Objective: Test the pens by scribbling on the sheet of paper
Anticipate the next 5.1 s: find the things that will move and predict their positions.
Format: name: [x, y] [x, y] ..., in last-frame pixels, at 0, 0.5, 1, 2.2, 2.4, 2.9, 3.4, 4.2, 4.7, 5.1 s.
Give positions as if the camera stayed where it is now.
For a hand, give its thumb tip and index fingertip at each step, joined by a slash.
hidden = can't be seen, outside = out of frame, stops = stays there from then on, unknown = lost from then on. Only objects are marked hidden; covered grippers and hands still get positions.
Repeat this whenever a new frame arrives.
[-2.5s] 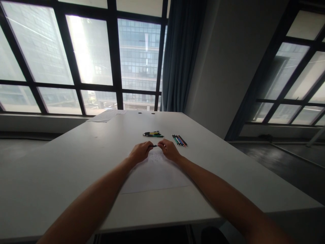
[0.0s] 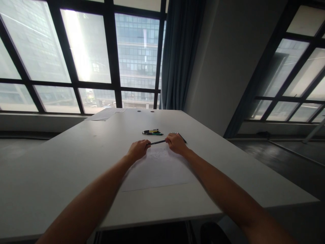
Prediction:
black pen: [158, 142] [161, 145] [158, 148] [169, 139] [168, 142] [166, 142] [168, 141] [159, 142] stops
left hand: [150, 145]/[151, 144] [150, 147]/[148, 145] [150, 148]/[148, 149] [155, 160]/[153, 150] [155, 161]/[153, 150] [155, 161]/[152, 150] [155, 161]/[152, 150] [160, 153]/[163, 146] [159, 154]/[162, 148] [157, 152]/[162, 147]
right hand: [165, 140]/[165, 143] [155, 151]/[160, 148] [152, 155]/[158, 150] [166, 132]/[164, 142] [158, 145]/[160, 145] [159, 145]/[160, 146] [160, 142]/[160, 142] [161, 141]/[158, 133] stops

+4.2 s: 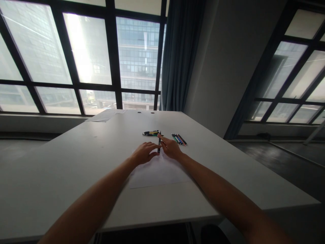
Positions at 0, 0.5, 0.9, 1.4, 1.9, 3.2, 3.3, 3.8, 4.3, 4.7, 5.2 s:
black pen: [159, 143] [159, 144] [159, 142] [188, 130] [187, 139] [184, 140] stops
green pen with black grip: [154, 136] [154, 136] [154, 136] [154, 136] [154, 136] [154, 136] [154, 135] [149, 134] [144, 138] [154, 144] [153, 144]
left hand: [160, 154]/[163, 148] [159, 155]/[162, 150] [157, 153]/[162, 148] [152, 150]/[155, 149] [151, 152]/[152, 152] [147, 154]/[148, 153] [147, 154]/[148, 154] [149, 144]/[149, 143] [147, 137]/[149, 139] [153, 144]/[153, 143] [150, 146]/[150, 143]
right hand: [162, 142]/[158, 134] [162, 143]/[157, 135] [163, 141]/[158, 135] [187, 133]/[186, 126] [190, 143]/[188, 137] [165, 137]/[163, 135] [162, 137]/[161, 135] [160, 140]/[158, 139] [156, 146]/[155, 141] [160, 142]/[157, 139] [163, 142]/[161, 141]

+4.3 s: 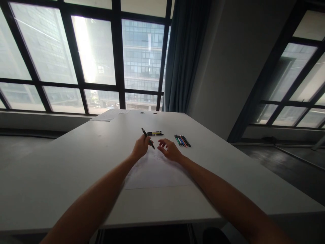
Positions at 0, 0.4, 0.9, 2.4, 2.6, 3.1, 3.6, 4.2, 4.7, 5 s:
green pen with black grip: [148, 138] [157, 144] [157, 144] [153, 147] [153, 147] [153, 147] stops
left hand: [150, 137]/[151, 139] [155, 145]/[155, 143] [153, 146]/[153, 144] [155, 148]/[155, 148] [154, 148]/[155, 148] [154, 147]/[155, 148] [154, 147]/[154, 148] [155, 147]/[154, 143] [156, 145]/[155, 146] [155, 146]/[154, 146]
right hand: [158, 147]/[157, 142] [163, 142]/[160, 140] [165, 143]/[164, 141] [160, 146]/[160, 145] [161, 146]/[161, 146] [161, 146]/[161, 144] [162, 146]/[161, 146] [161, 146]/[160, 144] [158, 146]/[157, 145] [160, 144]/[159, 144]

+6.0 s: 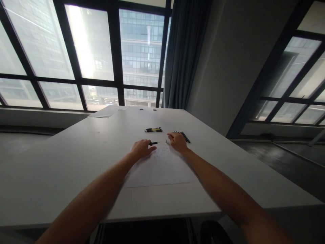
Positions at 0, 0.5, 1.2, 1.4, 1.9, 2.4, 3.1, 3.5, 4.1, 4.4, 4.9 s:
green pen with black grip: [147, 144] [146, 143] [139, 141] [143, 141] [143, 141] [143, 141] [142, 142] [141, 142] [141, 142] stops
left hand: [156, 147]/[151, 147] [152, 144]/[156, 141] [153, 141]/[151, 139] [155, 142]/[155, 141] [155, 142]/[156, 142] [155, 142]/[155, 142] [153, 142]/[153, 141] [154, 142]/[153, 141] [157, 143]/[152, 145] [153, 140]/[153, 141] [152, 139]/[151, 141]
right hand: [168, 137]/[166, 135] [160, 142]/[159, 142] [161, 141]/[161, 140] [159, 142]/[159, 141] [160, 141]/[159, 141] [160, 141]/[160, 141] [164, 142]/[165, 142] [169, 135]/[168, 136] [158, 143]/[157, 144] [166, 138]/[164, 139] [167, 137]/[166, 138]

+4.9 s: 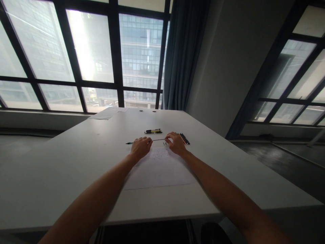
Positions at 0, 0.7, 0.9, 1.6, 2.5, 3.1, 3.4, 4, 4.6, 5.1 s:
left hand: [152, 141]/[151, 143] [148, 141]/[149, 141] [147, 143]/[151, 139] [145, 150]/[155, 149] [150, 149]/[153, 149] [146, 142]/[149, 142] [145, 140]/[148, 140] [152, 142]/[155, 141] [153, 143]/[154, 141] [153, 144]/[151, 145]
right hand: [167, 139]/[165, 140] [165, 144]/[166, 145] [163, 143]/[165, 145] [167, 139]/[169, 142] [161, 146]/[163, 147] [166, 140]/[165, 142] [167, 140]/[165, 142] [160, 140]/[158, 140] [164, 143]/[164, 144] [163, 141]/[162, 143]

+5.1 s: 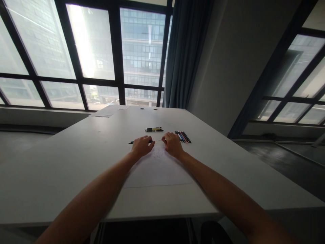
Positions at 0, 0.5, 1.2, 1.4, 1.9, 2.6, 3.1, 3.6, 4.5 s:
green pen with black grip: [142, 142] [143, 142] [145, 143] [145, 143] [146, 143] [146, 142] [147, 142] stops
left hand: [154, 142]/[151, 143] [155, 142]/[153, 143] [156, 143]/[157, 142] [155, 143]/[157, 142] [150, 146]/[157, 139] [147, 146]/[158, 139] [148, 146]/[159, 139] [151, 144]/[158, 140] [152, 144]/[158, 142]

